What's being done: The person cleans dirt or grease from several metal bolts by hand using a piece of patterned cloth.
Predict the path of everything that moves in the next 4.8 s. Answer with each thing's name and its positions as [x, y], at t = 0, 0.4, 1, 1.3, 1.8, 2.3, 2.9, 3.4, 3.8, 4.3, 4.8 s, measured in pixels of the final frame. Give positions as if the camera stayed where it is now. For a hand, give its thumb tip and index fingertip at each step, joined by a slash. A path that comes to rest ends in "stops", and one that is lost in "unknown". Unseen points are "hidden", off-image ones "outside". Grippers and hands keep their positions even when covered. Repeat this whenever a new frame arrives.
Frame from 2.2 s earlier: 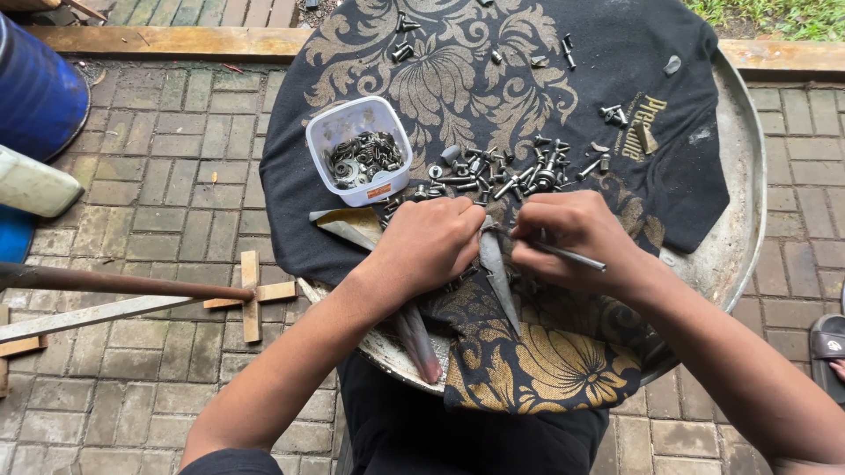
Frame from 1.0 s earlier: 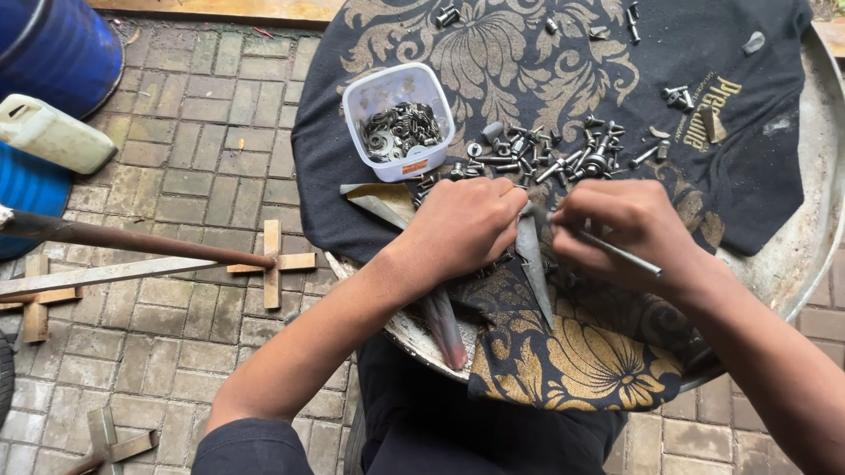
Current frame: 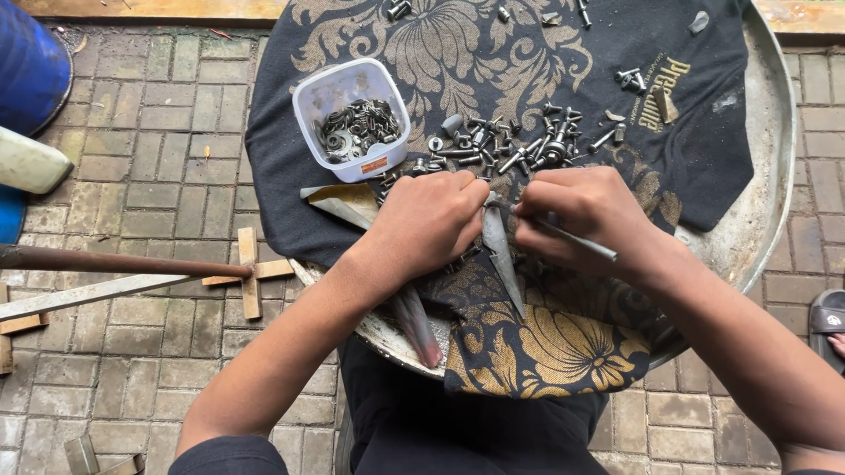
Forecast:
thin metal rod tool: [572, 237] [574, 236] [571, 238] [564, 255] [565, 244] [559, 255] [569, 248] [570, 240] [574, 241] [572, 243] [577, 255]
right hand: [510, 217]/[532, 222] [520, 204]/[541, 213] [510, 216]/[535, 223] [508, 232]/[525, 236] [524, 211]/[539, 216] [508, 232]/[527, 232] [516, 222]/[530, 228] [525, 210]/[540, 214] [528, 207]/[543, 215] [523, 212]/[542, 218] [513, 230]/[538, 234]

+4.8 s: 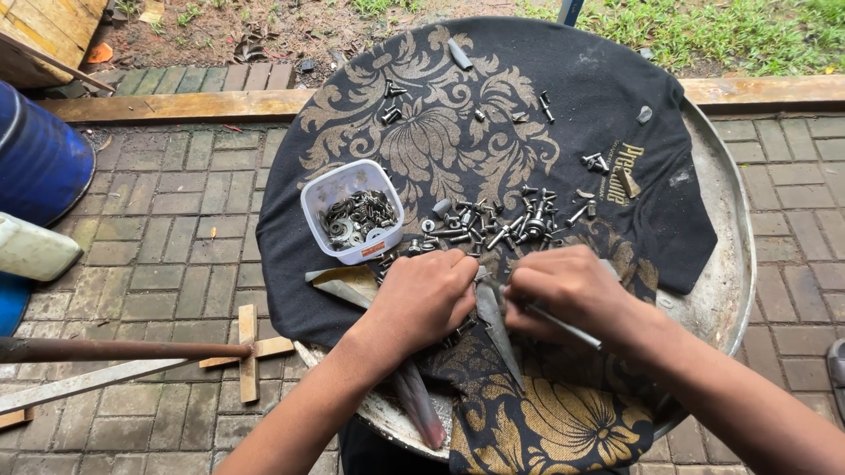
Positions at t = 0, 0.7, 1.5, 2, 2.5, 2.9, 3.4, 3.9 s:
thin metal rod tool: [558, 322] [562, 321] [555, 318] [558, 319] [557, 314] stops

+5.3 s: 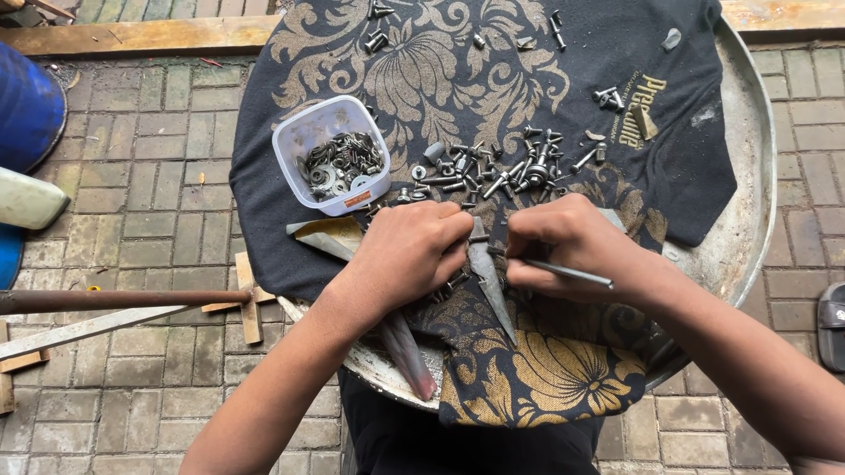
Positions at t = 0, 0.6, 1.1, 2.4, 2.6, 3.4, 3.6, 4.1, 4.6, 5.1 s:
right hand: [500, 261]/[520, 266] [498, 263]/[516, 269] [496, 263]/[513, 268] [499, 254]/[520, 257] [504, 255]/[519, 260] [495, 258]/[515, 259] [495, 254]/[514, 253] [490, 251]/[507, 251] [493, 261]/[508, 264] [495, 267]/[509, 268]

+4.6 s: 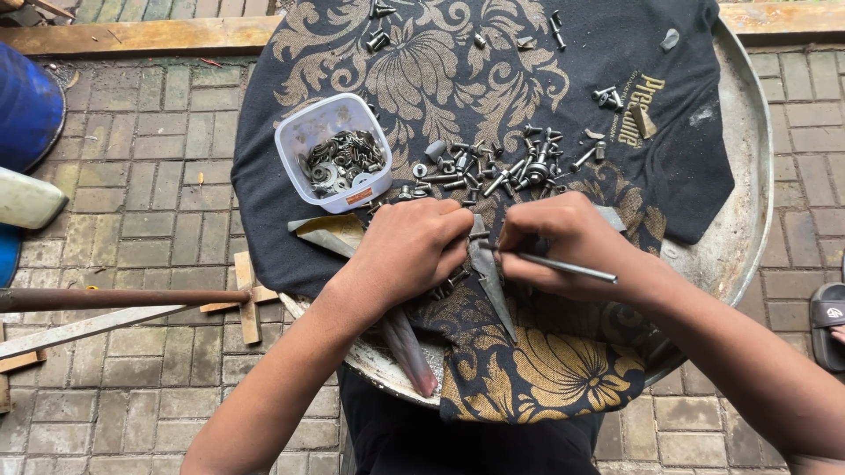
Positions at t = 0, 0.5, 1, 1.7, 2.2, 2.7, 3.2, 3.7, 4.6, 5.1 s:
thin metal rod tool: [558, 265] [555, 266] [553, 266] [559, 265] [562, 265] [554, 277] [555, 268] [555, 277] [552, 272] [548, 281]
right hand: [493, 256]/[508, 259] [495, 263]/[509, 263] [495, 253]/[504, 256] [497, 252]/[513, 254] [497, 248]/[523, 255] [487, 253]/[515, 258] [503, 230]/[526, 240] [489, 251]/[514, 254] [502, 230]/[521, 240] [490, 252]/[509, 255]

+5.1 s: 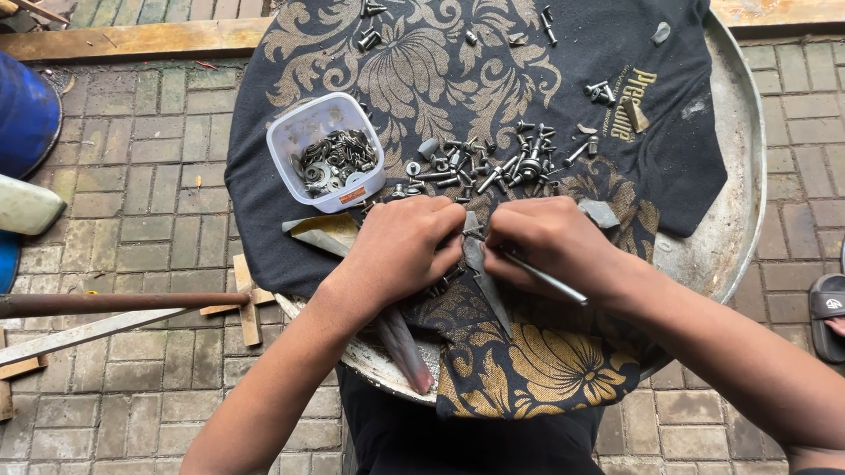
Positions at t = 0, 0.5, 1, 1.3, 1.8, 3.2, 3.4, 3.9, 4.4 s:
thin metal rod tool: [541, 274] [543, 265] [548, 268] [551, 261] [542, 279] [542, 271] [555, 264] [544, 268] [554, 262]
right hand: [483, 246]/[502, 249] [488, 233]/[507, 238] [487, 234]/[507, 238] [495, 220]/[514, 227] [482, 249]/[500, 252] [487, 243]/[504, 246] [491, 230]/[511, 233] [487, 235]/[505, 237] [497, 223]/[516, 229]

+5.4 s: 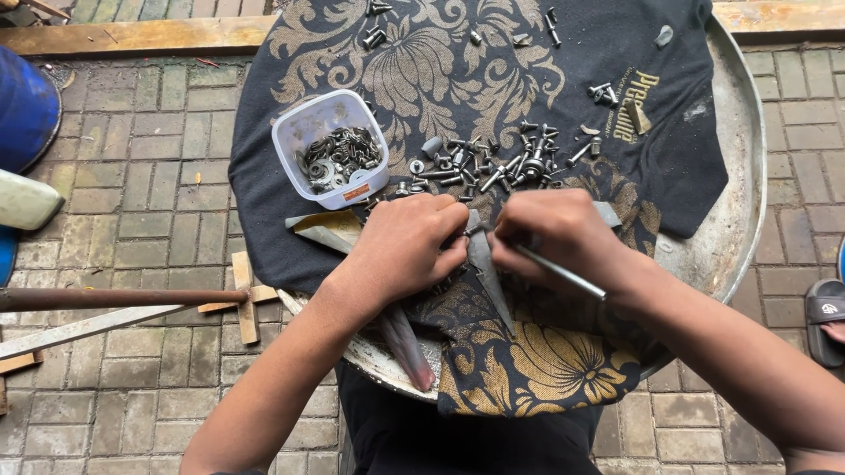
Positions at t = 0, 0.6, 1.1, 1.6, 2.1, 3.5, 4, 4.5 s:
right hand: [485, 236]/[513, 243] [501, 221]/[522, 227] [485, 240]/[507, 241] [496, 222]/[521, 229] [485, 239]/[510, 243] [494, 226]/[517, 234] [483, 245]/[506, 249] [497, 226]/[517, 229]

